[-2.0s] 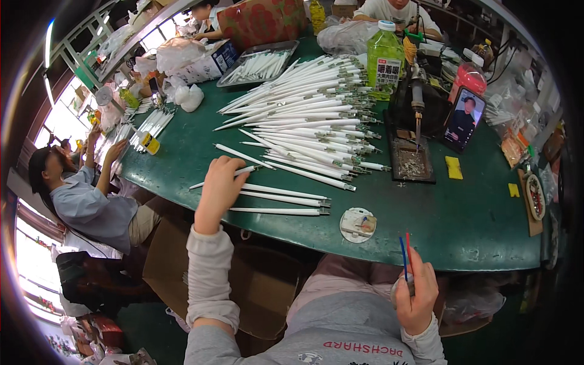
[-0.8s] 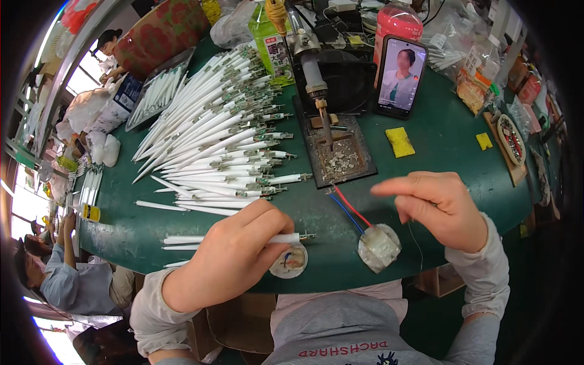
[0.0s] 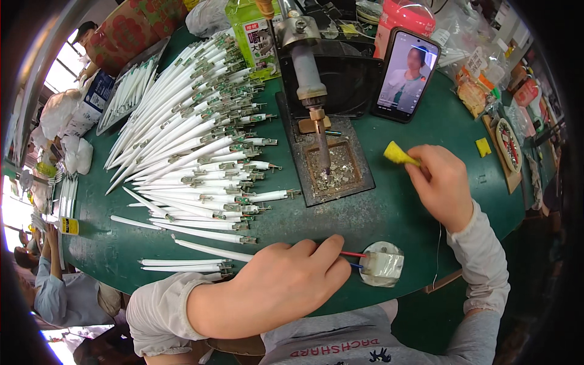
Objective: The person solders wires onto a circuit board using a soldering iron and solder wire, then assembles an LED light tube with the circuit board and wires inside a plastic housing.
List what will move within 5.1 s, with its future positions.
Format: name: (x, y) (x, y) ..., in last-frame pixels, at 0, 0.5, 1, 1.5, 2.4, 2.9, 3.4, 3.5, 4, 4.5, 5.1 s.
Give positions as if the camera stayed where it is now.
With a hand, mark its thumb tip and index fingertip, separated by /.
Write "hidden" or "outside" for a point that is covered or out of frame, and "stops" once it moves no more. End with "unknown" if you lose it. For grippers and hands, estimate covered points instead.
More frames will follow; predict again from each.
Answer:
white pen-shaped tube with circuit board: (246, 258) (228, 286) (222, 282) (230, 243) (284, 218) (311, 206) (312, 202) (313, 202) (310, 196) (309, 201) (311, 189)
larger yellow sponge: (399, 154) (324, 189) (335, 167) (390, 158) stops
thin solder wire: (439, 245) (404, 263) (395, 230) (434, 244) (378, 248) (363, 236) (362, 235) (364, 236) (362, 232) (365, 236) (366, 241)
left hand: (314, 279)/(325, 265) (308, 312)/(322, 298) (301, 308)/(319, 286) (292, 252)/(299, 239) (306, 222)/(308, 207) (312, 222)/(312, 205) (310, 220)/(310, 203) (311, 220)/(311, 202) (308, 215)/(307, 197) (306, 220)/(306, 200) (309, 206)/(307, 189)
right hand: (411, 168)/(417, 158) (359, 200)/(351, 184) (359, 176)/(361, 171) (416, 199)/(420, 174) (355, 228)/(362, 222) (347, 210)/(353, 202) (345, 208)/(353, 200) (346, 208)/(352, 198) (340, 204)/(348, 191) (337, 205)/(347, 196) (343, 206)/(350, 198)

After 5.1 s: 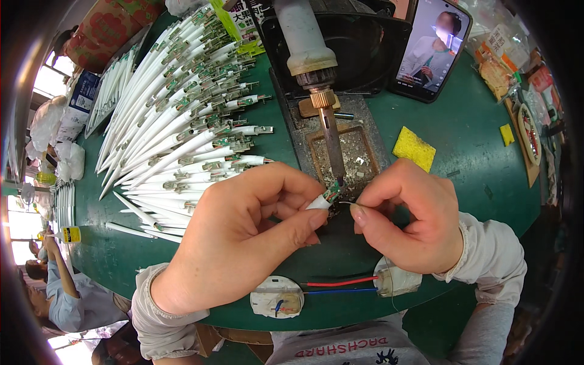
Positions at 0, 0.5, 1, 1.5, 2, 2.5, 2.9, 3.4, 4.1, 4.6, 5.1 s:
white pen-shaped tube with circuit board: (317, 204) (317, 205) (318, 205) (321, 212) (319, 207) (320, 206) (319, 207) (316, 209) (278, 223) (281, 219) (278, 225)
thin solder wire: (385, 261) (379, 256) (377, 253) (380, 259) (376, 253) (370, 251) (370, 251) (375, 252) (378, 247) stops
left hand: (315, 217)/(313, 193) (317, 220)/(313, 199) (318, 219)/(316, 196) (320, 228)/(316, 209) (319, 221)/(314, 200) (320, 218)/(315, 199) (322, 221)/(314, 199) (323, 223)/(311, 203) (315, 216)/(310, 204) (318, 211)/(313, 199) (312, 220)/(307, 210)
right hand: (358, 216)/(367, 206) (350, 206)/(363, 203) (354, 206)/(361, 199) (349, 214)/(359, 204) (351, 209)/(362, 198) (347, 207)/(358, 196) (350, 208)/(358, 195) (354, 208)/(363, 198) (368, 213)/(376, 199) (365, 206)/(376, 189) (372, 213)/(382, 198)

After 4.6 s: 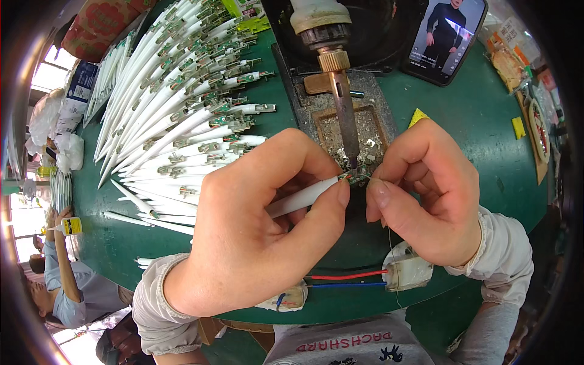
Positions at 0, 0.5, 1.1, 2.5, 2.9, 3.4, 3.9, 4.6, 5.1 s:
white pen-shaped tube with circuit board: (283, 206) (279, 213) (262, 238) (280, 213) (280, 206) (279, 206) (268, 268) outside outside
thin solder wire: (390, 237) (392, 240) (403, 285) (403, 249) (390, 236) (386, 234) (424, 281) hidden hidden
left hand: (325, 198)/(319, 184) (318, 207)/(313, 197) (320, 234)/(329, 219) (324, 211)/(319, 198) (330, 195)/(324, 178) (334, 194)/(321, 177) (309, 281)/(303, 255) outside (302, 364)/(293, 357)
right hand: (378, 193)/(390, 175) (384, 201)/(396, 185) (369, 221)/(365, 209) (380, 208)/(391, 189) (374, 189)/(381, 169) (375, 186)/(380, 162) (388, 240)/(389, 225) (319, 361)/(309, 364) outside

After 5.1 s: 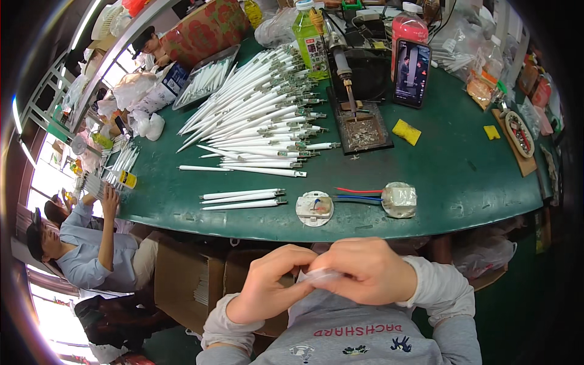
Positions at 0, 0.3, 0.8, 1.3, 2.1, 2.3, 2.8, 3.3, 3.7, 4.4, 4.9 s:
white pen-shaped tube with circuit board: (315, 276) (249, 189) (261, 169) (290, 170) (305, 172) (308, 168) (315, 168) (305, 169) (300, 181) (225, 257) (226, 268)
taped battery pack with red and blue wires: (398, 200) (398, 200) (398, 200) (398, 200) (395, 200) (398, 202) (405, 205) (403, 205) (391, 232) (349, 267) (348, 266)
left hand: (320, 284)/(317, 260) (294, 221)/(289, 210) (301, 198)/(294, 191) (308, 200)/(302, 194) (313, 201)/(307, 194) (313, 200)/(305, 192) (316, 201)/(308, 194) (311, 200)/(304, 194) (306, 203)/(300, 198) (263, 244)/(245, 237) (267, 247)/(248, 243)
right hand: (318, 283)/(314, 269) (360, 244)/(360, 221) (394, 224)/(393, 218) (394, 227)/(388, 219) (388, 217)/(396, 181) (389, 211)/(398, 187) (397, 208)/(401, 189) (394, 208)/(396, 186) (380, 234)/(381, 200) (338, 273)/(337, 239) (338, 271)/(333, 236)

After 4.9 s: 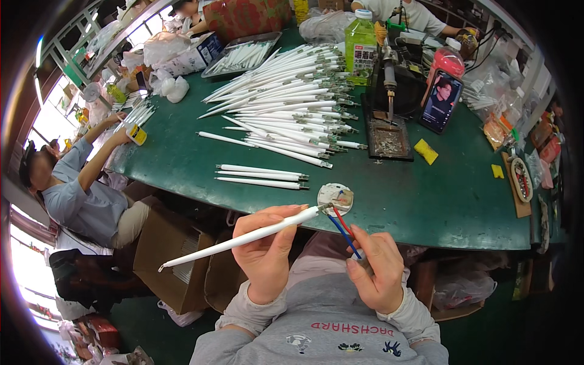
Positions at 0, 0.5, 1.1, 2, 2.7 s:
white pen-shaped tube with circuit board: (245, 238) (244, 239) (247, 236) (239, 176) (257, 186)
taped battery pack with red and blue wires: (361, 258) (362, 258) (363, 258) (417, 218) (417, 218)
left hand: (292, 225)/(275, 216) (293, 225)/(278, 216) (295, 224)/(279, 214) (258, 177)/(264, 189) (271, 187)/(266, 193)

